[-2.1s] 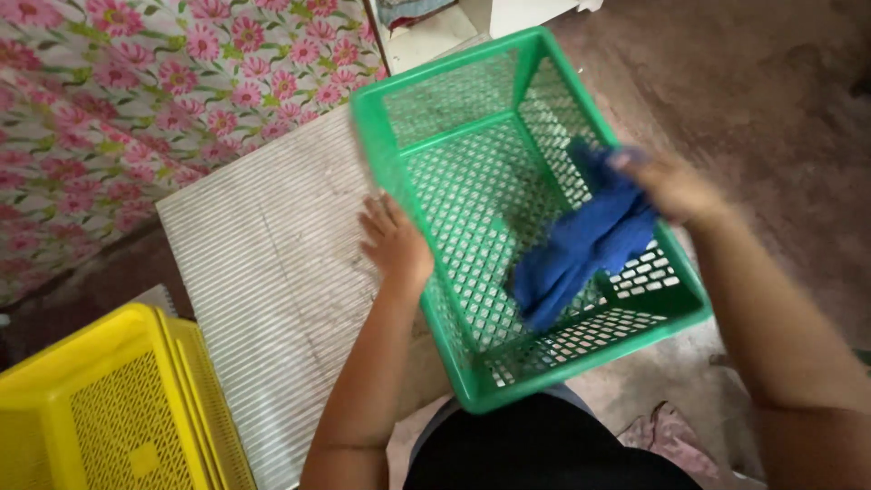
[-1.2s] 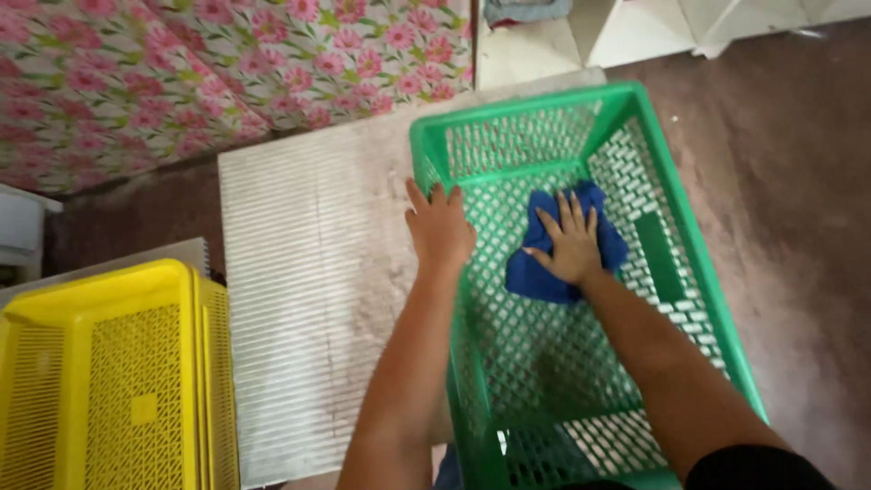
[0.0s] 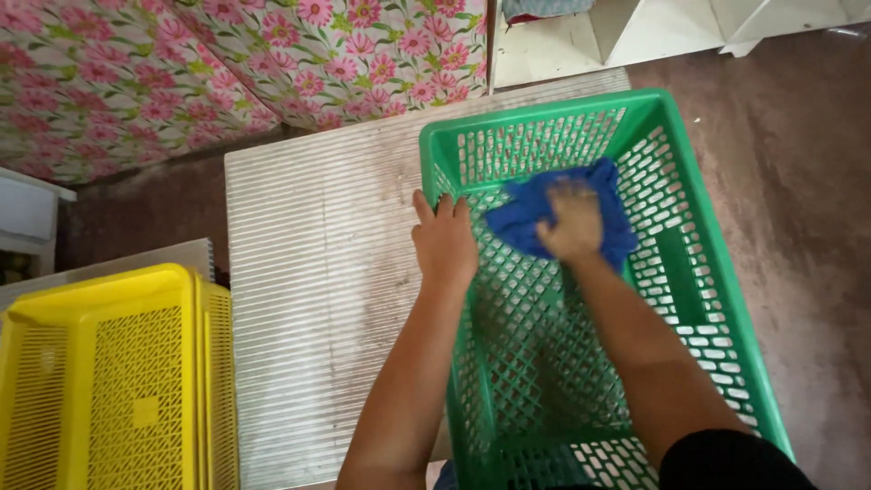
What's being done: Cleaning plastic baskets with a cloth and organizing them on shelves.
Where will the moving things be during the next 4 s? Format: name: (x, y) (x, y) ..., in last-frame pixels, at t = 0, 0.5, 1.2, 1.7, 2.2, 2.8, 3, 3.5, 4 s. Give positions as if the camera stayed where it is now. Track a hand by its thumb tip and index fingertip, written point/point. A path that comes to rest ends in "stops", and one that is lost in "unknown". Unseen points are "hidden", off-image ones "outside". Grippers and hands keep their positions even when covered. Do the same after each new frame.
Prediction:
green plastic basket: (588, 293) (586, 312) (587, 298) (567, 338) (599, 328) (630, 293) (632, 305) (627, 291) (625, 296)
blue cloth: (565, 215) (607, 277) (768, 306) (765, 329) (787, 309) (792, 148) (705, 154) (461, 231) (639, 189)
left hand: (459, 226)/(461, 203) (471, 221)/(469, 192) (441, 279)/(415, 240) (463, 372)/(450, 338) (432, 228)/(411, 176) (440, 269)/(414, 204) (435, 255)/(426, 191) (432, 251)/(423, 188) (420, 244)/(421, 192)
right hand: (542, 220)/(550, 187) (601, 299)/(603, 257) (734, 305)/(733, 304) (779, 338)/(809, 299) (784, 327)/(822, 289) (787, 184)/(837, 119) (727, 161)/(796, 129) (456, 234)/(472, 213) (670, 169)/(715, 165)

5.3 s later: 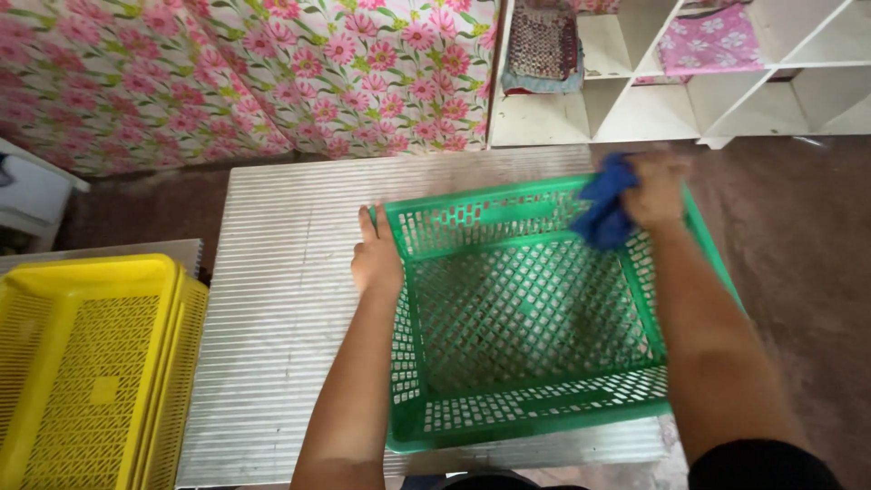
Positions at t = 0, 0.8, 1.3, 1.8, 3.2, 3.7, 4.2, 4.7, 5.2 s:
green plastic basket: (544, 310) (537, 310) (537, 320) (460, 225) (502, 260) (677, 300) (667, 304) (706, 320) (782, 289)
blue cloth: (608, 201) (638, 197) (716, 350) (670, 320) (481, 361) stops
left hand: (380, 255)/(376, 210) (377, 261)/(353, 218) (381, 263)/(381, 255) (290, 224)/(273, 206) (329, 203)/(318, 175) (483, 188)/(460, 167) outside outside outside
right hand: (624, 190)/(623, 158) (640, 201)/(645, 172) (759, 343)/(747, 337) (708, 332)/(725, 308) (655, 332)/(674, 322) (797, 440)/(836, 437) (764, 415)/(786, 415) (732, 464)/(799, 423) (779, 445)/(817, 419)

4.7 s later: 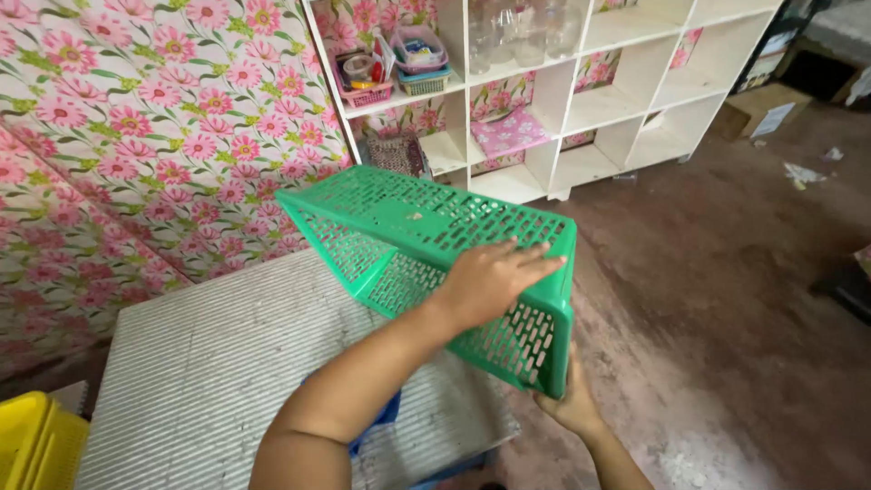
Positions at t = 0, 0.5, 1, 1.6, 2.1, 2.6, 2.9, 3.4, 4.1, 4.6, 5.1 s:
green plastic basket: (435, 272) (493, 243) (637, 83) outside outside outside outside outside outside outside outside
left hand: (524, 280)/(562, 263) (605, 255)/(634, 250) (700, 86)/(762, 58) outside outside outside outside outside outside outside outside
right hand: (534, 392)/(561, 338) (581, 372)/(600, 343) (655, 234)/(722, 194) (708, 25)/outside outside outside outside outside outside outside outside

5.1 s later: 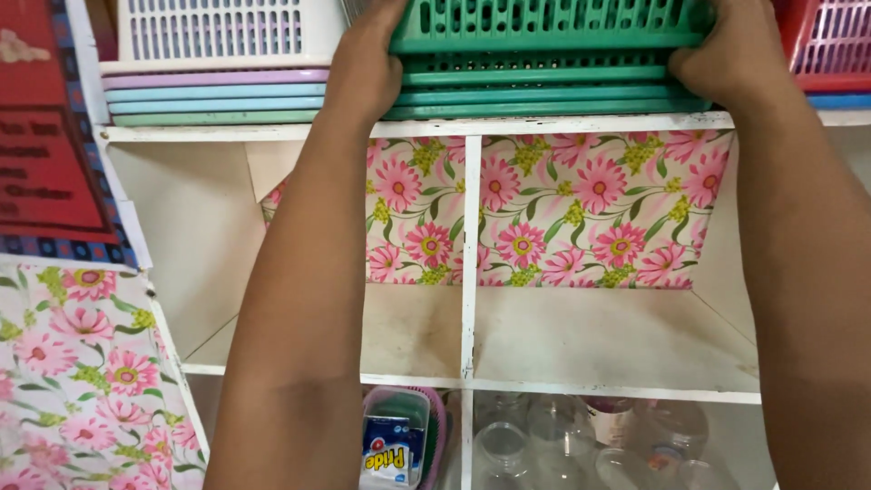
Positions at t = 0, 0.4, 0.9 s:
green plastic basket: (551, 22) (554, 32) (533, 42)
left hand: (377, 66)/outside (392, 68)/(414, 2) (400, 87)/(396, 69)
right hand: (677, 62)/(685, 10) (683, 63)/(675, 22) (675, 74)/(655, 22)

